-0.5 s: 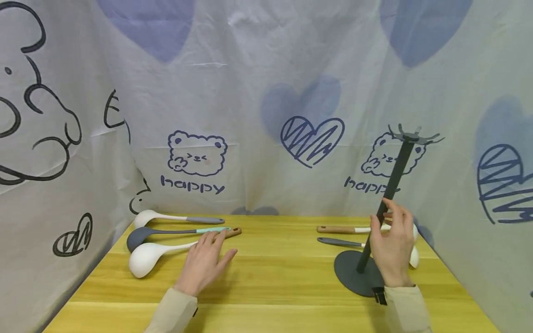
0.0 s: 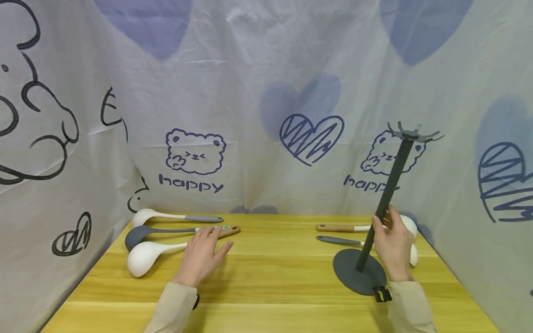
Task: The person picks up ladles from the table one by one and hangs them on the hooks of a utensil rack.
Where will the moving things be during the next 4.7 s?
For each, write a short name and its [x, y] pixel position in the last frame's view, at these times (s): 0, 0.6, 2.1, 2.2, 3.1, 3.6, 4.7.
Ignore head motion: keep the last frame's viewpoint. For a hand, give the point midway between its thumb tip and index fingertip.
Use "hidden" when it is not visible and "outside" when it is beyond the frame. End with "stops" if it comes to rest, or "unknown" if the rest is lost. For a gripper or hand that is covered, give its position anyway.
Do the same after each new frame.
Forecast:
dark gray utensil rack: [383, 206] [370, 206] [299, 197] [295, 196] [282, 198] stops
right hand: [370, 208] [354, 211] [289, 201] [286, 200] [272, 202] [273, 201] [283, 210]

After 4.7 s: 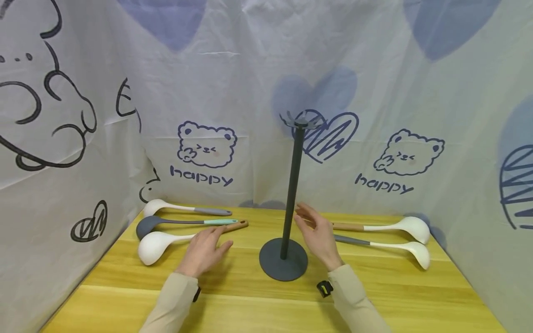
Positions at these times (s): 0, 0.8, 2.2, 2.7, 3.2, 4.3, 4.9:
white ladle with wooden handle: [187, 238] [187, 238] [189, 237] [190, 236] [191, 240] [197, 233] [209, 214]
left hand: [232, 229] [227, 225] [211, 231] [207, 234] [205, 236] [211, 228] [217, 210]
right hand: [292, 208] [318, 215] [321, 224] [320, 224] [318, 224] [315, 224] [322, 209]

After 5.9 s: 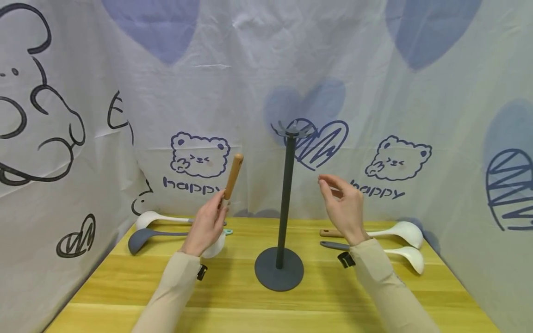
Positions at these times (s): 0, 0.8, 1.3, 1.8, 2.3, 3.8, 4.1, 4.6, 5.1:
white ladle with wooden handle: [224, 205] [236, 186] [239, 179] [245, 172] [251, 171] [263, 176] [269, 176] [274, 177] [277, 178]
left hand: [229, 198] [240, 182] [243, 174] [250, 167] [254, 166] [264, 170] [270, 175] [274, 180] [275, 183]
right hand: [315, 179] [310, 140] [303, 130] stops

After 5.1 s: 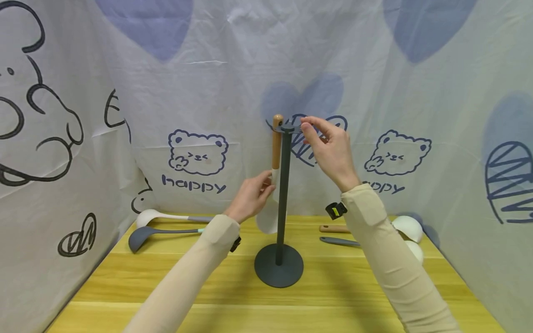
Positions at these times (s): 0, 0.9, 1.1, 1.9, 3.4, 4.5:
left hand: [273, 180] [263, 192] [259, 198] [252, 203] [229, 206] [198, 230]
right hand: [297, 125] [305, 133] [305, 144] [310, 159] [323, 193] [319, 219]

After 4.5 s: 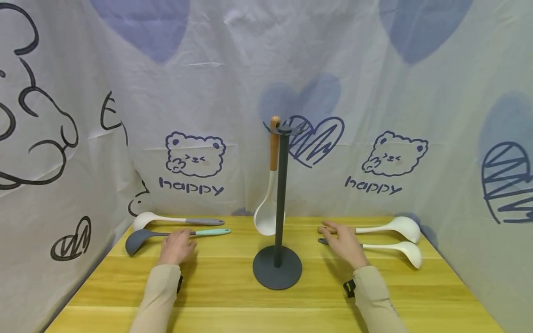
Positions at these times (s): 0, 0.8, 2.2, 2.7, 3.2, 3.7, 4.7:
gray ladle with mint handle: [177, 234] [176, 240] [184, 224] [191, 212] [200, 203] [205, 200] [223, 196]
left hand: [196, 232] [186, 237] [194, 218] [198, 208] [205, 202] [211, 199] [227, 195]
right hand: [317, 220] [313, 228] [307, 228] [303, 221] [301, 210] [295, 195] [292, 169]

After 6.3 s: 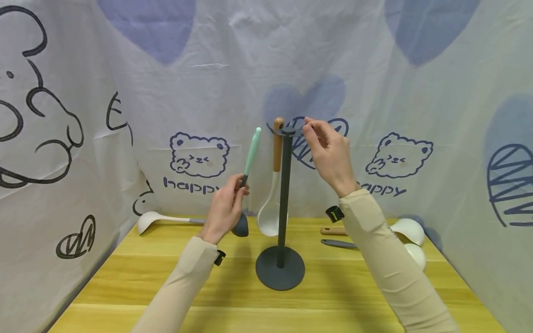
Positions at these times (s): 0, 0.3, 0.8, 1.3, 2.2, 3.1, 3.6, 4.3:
gray ladle with mint handle: [244, 182] [245, 179] [246, 177] [247, 176] [252, 181] [258, 183] stops
left hand: [246, 182] [248, 180] [249, 177] [250, 175] [254, 179] [260, 183] [259, 186] [257, 193]

